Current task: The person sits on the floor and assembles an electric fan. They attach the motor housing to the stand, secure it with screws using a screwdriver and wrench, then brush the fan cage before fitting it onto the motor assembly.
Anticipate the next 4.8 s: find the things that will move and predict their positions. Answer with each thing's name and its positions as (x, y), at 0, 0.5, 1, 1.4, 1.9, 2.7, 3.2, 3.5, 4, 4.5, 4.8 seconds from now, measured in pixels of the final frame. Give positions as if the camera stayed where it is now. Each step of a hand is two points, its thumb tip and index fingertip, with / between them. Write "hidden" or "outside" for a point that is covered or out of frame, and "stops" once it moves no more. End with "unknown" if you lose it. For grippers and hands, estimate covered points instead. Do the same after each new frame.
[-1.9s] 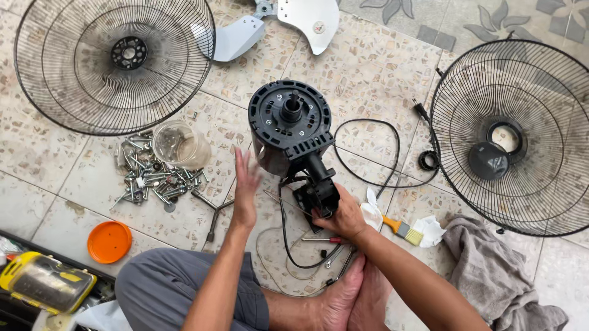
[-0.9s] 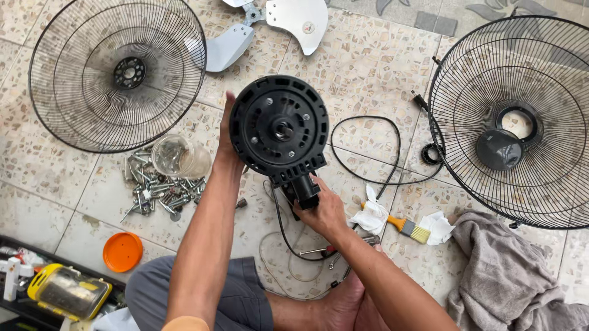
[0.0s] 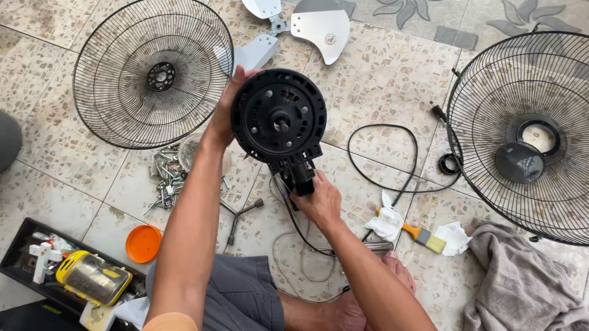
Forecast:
black fan motor with mounting bracket: (281, 124) (281, 121) (280, 132) (292, 126) (284, 103) (283, 99) (301, 99) (298, 98) (301, 108) (303, 118) (305, 115)
left hand: (237, 70)/(267, 74) (241, 45)/(267, 74) (277, 68)/(276, 71) (293, 81)/(283, 65) (255, 50)/(278, 67) (266, 77)/(268, 54) (295, 113)/(289, 68) (320, 109)/(289, 74) (324, 93)/(301, 61) (327, 89)/(297, 64) (328, 82)/(298, 61)
right hand: (294, 191)/(304, 180) (286, 179)/(303, 162) (287, 179)/(289, 163) (284, 167)/(291, 151) (286, 162)/(297, 147) (285, 163)/(289, 154) (281, 144)/(286, 132) (273, 146)/(283, 133) (274, 170)/(287, 136) (297, 189)/(313, 142) (290, 178)/(297, 158)

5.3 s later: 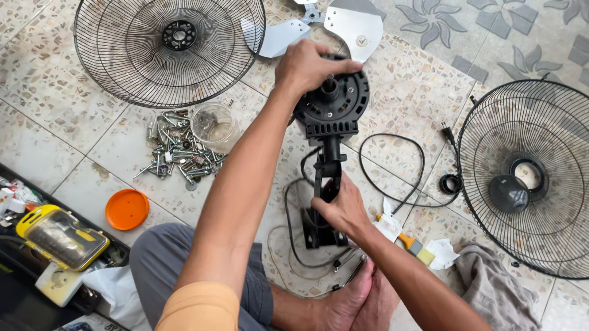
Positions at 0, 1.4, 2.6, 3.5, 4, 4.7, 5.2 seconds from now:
Y-shaped socket wrench: hidden (251, 195) (297, 160) (290, 172) (286, 173) (288, 178) (276, 173)
screwdriver with clear and red handle: hidden (386, 238) (387, 170) (384, 168) (381, 164) (385, 172) (391, 170)
left hand: (359, 71)/(332, 65) (266, 194)/(264, 188) (313, 184)/(296, 180) (301, 189)/(293, 185) (300, 186)/(293, 186) (303, 178)/(300, 178) (298, 186)/(288, 178)
right hand: (317, 202)/(326, 179) (406, 244)/(400, 230) (406, 188)/(399, 172) (389, 184)/(399, 173) (387, 173)/(403, 169) (389, 183)/(408, 189) (393, 187)/(409, 185)

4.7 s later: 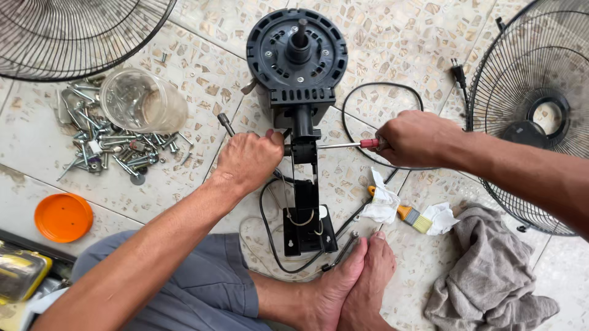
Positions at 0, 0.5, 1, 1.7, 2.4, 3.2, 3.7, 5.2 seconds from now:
black fan motor with mounting bracket: (299, 78) (299, 78) (299, 78) (323, 79) (384, 140) (370, 122) (331, 126) (283, 75)
Y-shaped socket wrench: (250, 150) (235, 144) (199, 161) stops
screwdriver with clear and red handle: (372, 143) (378, 139) (385, 165) stops
left hand: (271, 142)/(268, 142) (264, 155)/(252, 144) (329, 174)/(271, 139) (327, 171)/(301, 140) (349, 186)/(329, 144) (352, 170)/(336, 115) (276, 2)/outside outside/(288, 29)
right hand: (374, 148)/(395, 154) (378, 151)/(396, 147) (359, 58)/(367, 57) (312, 7)/(324, 14) (393, 87)/(417, 43) (326, 113)/(369, 48) (317, 68)/(321, 7) (307, 168)/(317, 143)

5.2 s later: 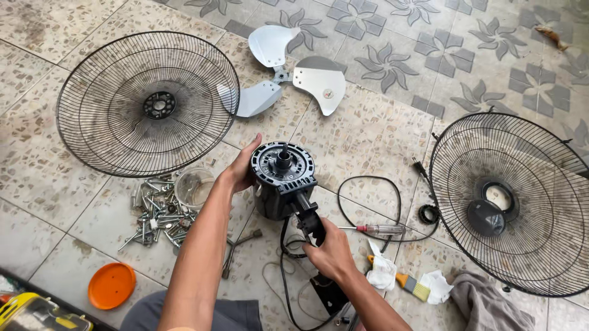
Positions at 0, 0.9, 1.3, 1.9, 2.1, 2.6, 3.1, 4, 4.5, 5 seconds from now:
black fan motor with mounting bracket: (283, 179) (275, 184) (276, 194) (282, 207) (298, 215) (282, 209) (306, 182) (300, 163) (303, 159) (298, 165)
left hand: (259, 133)/(284, 155) (335, 211)/(318, 201) (336, 218)/(322, 210) (342, 237)/(339, 220) (299, 207)/(294, 191) (266, 184)/(268, 179) (292, 184)/(285, 154) (248, 178)/(259, 135) (249, 209)/(254, 194) (300, 234)/(287, 198)
right hand: (307, 242)/(312, 224) (299, 255)/(307, 243) (307, 265)/(316, 251) (304, 276)/(310, 261) (302, 276)/(310, 264) (296, 267)/(307, 256) (287, 222)/(296, 206) (292, 234)/(306, 204) (324, 223)/(325, 199) (319, 224)/(310, 199)

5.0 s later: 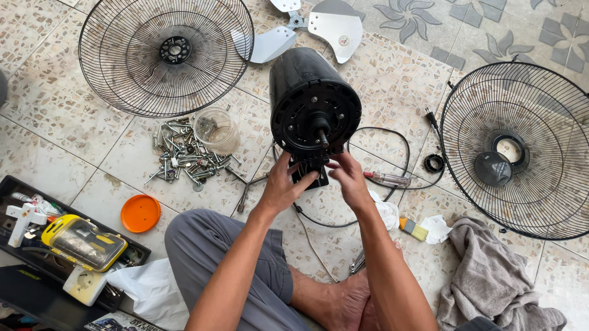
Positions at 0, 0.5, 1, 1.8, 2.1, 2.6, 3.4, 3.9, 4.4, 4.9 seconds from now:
wire fan cage with perforated hub: (170, 49) (170, 49) (170, 49) (170, 49) (170, 49) (170, 49) (170, 49) (170, 49) (171, 48) (164, 19)
black power cord with plug: (405, 171) (405, 171) (405, 171) (390, 187) (375, 189) (369, 199) stops
left hand: (315, 172)/(302, 140) (298, 133)/(265, 106) (296, 139)/(264, 107) (290, 199)/(274, 170) (267, 176)/(260, 165) (304, 189)/(307, 189) (340, 226)/(346, 213) (160, 120)/(171, 123) (142, 104)/(147, 116) (160, 94)/(157, 89)
right hand: (333, 167)/(326, 144) (355, 111)/(332, 105) (351, 116)/(333, 107) (310, 209)/(321, 210) (292, 209)/(293, 205) (424, 113)/(430, 90) (458, 169)/(469, 164) (468, 152)/(472, 150) (364, 167)/(367, 157) (506, 205)/(508, 189)

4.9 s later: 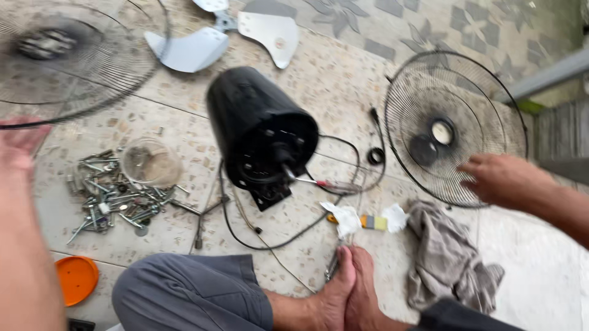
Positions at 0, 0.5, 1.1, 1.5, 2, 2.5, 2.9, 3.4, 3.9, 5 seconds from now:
wire fan cage with perforated hub: (55, 46) (249, 66) (537, 96) (473, 103) (468, 130) (500, 157) (502, 156) (504, 156) (499, 160) (457, 190)
paintbrush with orange handle: (368, 222) (375, 215) (427, 212) (488, 253) (537, 257) (527, 169) (538, 191) (547, 192) (525, 172) (557, 178)
left hand: (74, 142)/(68, 136) (268, 152)/(244, 108) (431, 174)/(426, 108) (404, 180)/(398, 127) (379, 204)/(378, 155) (382, 221)/(385, 173) (378, 225)/(384, 176) (380, 229)/(383, 179) (378, 231)/(382, 184) (340, 240)/(346, 201)
right hand: (463, 188)/(460, 172) (373, 225)/(370, 206) (421, 224)/(417, 224) (479, 245)/(483, 240) (511, 248)/(518, 239) (513, 159)/(527, 161) (517, 175)/(525, 171) (529, 180)/(541, 174) (506, 180)/(501, 171) (524, 169)/(528, 161)

